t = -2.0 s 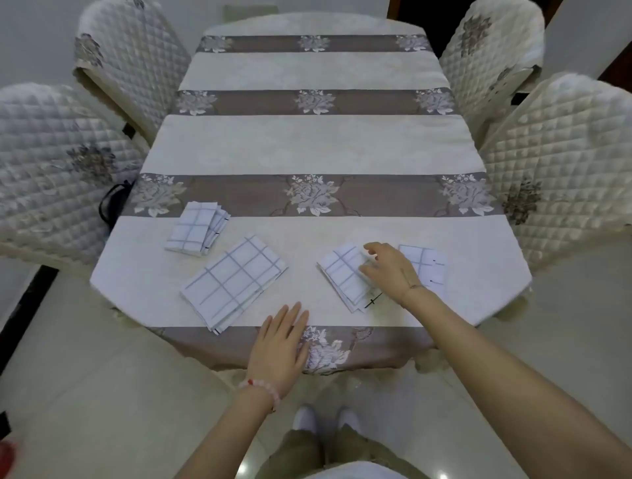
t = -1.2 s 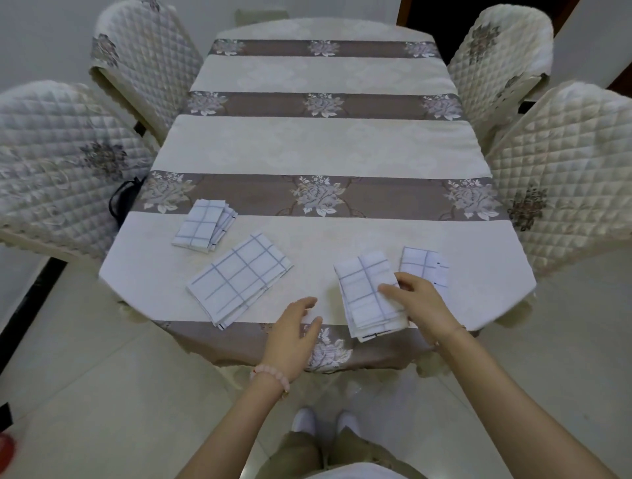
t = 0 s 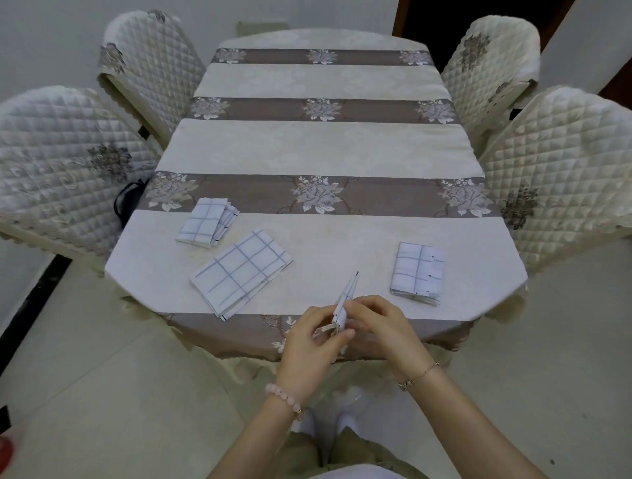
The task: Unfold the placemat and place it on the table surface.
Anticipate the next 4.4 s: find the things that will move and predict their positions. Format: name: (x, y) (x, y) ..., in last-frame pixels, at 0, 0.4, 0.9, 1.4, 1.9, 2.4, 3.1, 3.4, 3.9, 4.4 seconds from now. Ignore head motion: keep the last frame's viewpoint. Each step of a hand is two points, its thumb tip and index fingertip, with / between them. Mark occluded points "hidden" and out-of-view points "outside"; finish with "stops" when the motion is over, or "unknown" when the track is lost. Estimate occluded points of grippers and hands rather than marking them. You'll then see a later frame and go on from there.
white grid-patterned placemat: (344, 304) (342, 306) (340, 346) (318, 330) (341, 308) (352, 328) (338, 333) (339, 324) (347, 304) (326, 304)
left hand: (351, 327)/(353, 307) (344, 317)/(354, 327) (285, 293)/(283, 319) (262, 295)/(269, 302) (368, 339)/(360, 314) (350, 320)/(355, 335) (332, 301)/(345, 310) (282, 270)/(286, 283) (297, 285)/(290, 283) (278, 287)/(270, 272)
right hand: (343, 300)/(343, 306) (351, 320)/(358, 324) (373, 303)/(367, 305) (368, 332)/(360, 325) (362, 312)/(349, 311) (354, 316)/(358, 311) (352, 309)/(346, 300) (389, 286)/(379, 285) (394, 265)/(395, 285) (381, 329)/(373, 322)

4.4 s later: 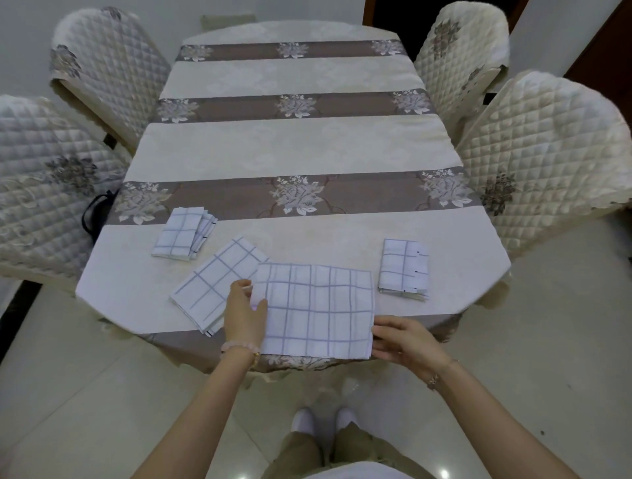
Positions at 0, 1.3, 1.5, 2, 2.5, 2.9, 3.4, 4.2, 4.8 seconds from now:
white grid-patterned placemat: (314, 310) (308, 279) (307, 288) (327, 306) (329, 302) (337, 308) (312, 308) (315, 261) (320, 282)
left hand: (263, 296)/(254, 282) (186, 210)/(188, 212) (196, 210)/(196, 215) (232, 281)/(236, 282) (247, 351)/(248, 341) (269, 346)/(269, 337) (249, 299)/(242, 308) (176, 177)/(174, 192) (211, 258)/(211, 257)
right hand: (372, 331)/(363, 324) (406, 231)/(401, 230) (395, 216)/(390, 216) (386, 241)/(382, 243) (389, 238)/(390, 225) (268, 362)/(269, 325) (354, 268)/(355, 275) (420, 171)/(415, 175) (407, 194)/(408, 209)

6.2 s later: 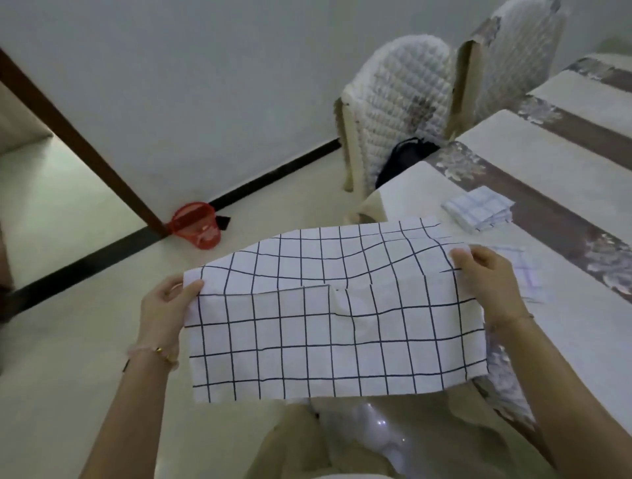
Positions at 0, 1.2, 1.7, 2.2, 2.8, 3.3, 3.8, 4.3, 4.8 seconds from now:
white grid-patterned placemat: (334, 304) (223, 126) (263, 74) (319, 40) (403, 2) outside outside outside (628, 84)
left hand: (201, 281)/(198, 275) (150, 113)/(151, 114) (222, 52)/(223, 53) (296, 17)/(297, 17) outside unknown
right hand: (448, 251)/(442, 258) (291, 103)/(287, 107) (328, 64)/(326, 68) (375, 45)/(373, 53) (453, 4)/(449, 4) outside outside outside/(625, 22) (603, 113)/(596, 111)

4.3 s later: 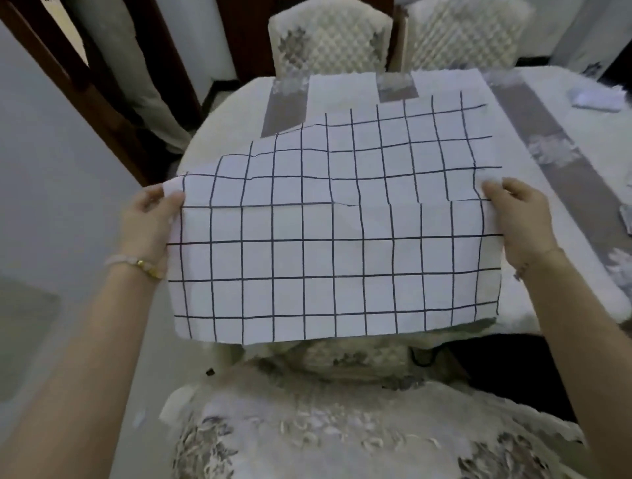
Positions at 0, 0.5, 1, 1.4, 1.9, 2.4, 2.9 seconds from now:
white grid-patterned placemat: (336, 222) (345, 218) (345, 235) stops
left hand: (180, 192)/(175, 184) (251, 204)/(246, 200) (251, 215)/(245, 205) (296, 219)/(297, 202) (296, 221)/(297, 203) (292, 262)/(293, 247) (288, 270)/(289, 252)
right hand: (482, 180)/(482, 192) (442, 208)/(444, 214) (440, 214)/(452, 211) (402, 269)/(403, 256) (410, 249)/(407, 243) (392, 214)/(390, 202) (395, 211)/(395, 198)

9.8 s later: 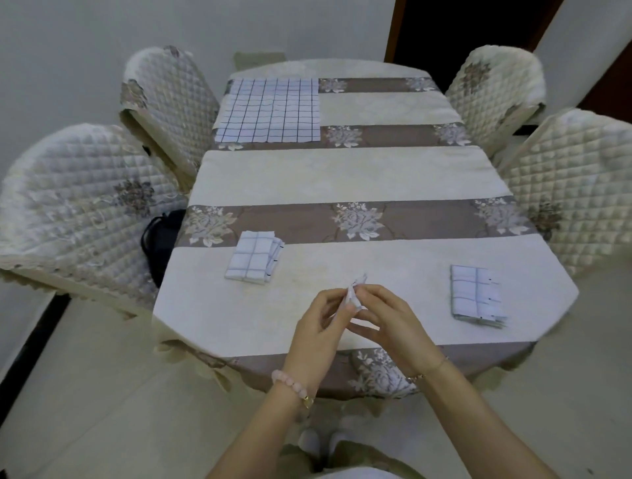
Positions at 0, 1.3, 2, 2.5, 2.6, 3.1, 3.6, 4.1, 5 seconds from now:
white grid-patterned placemat: (355, 294) (360, 328) (339, 348) (330, 319) (334, 321) (319, 323) (319, 323) (326, 326) (335, 335)
left hand: (355, 300)/(358, 289) (300, 347)/(304, 349) (320, 317)/(321, 303) (261, 290)/(261, 284) (243, 281)/(242, 277) (235, 262)/(236, 261) (233, 267)/(233, 265) (292, 293)/(291, 278) (335, 299)/(337, 304)
right hand: (355, 291)/(343, 292) (418, 278)/(419, 279) (312, 338)/(319, 301) (390, 280)/(385, 279) (407, 266)/(401, 267) (394, 265)/(402, 274) (394, 290)/(393, 291) (401, 339)/(399, 335) (399, 316)/(396, 326)

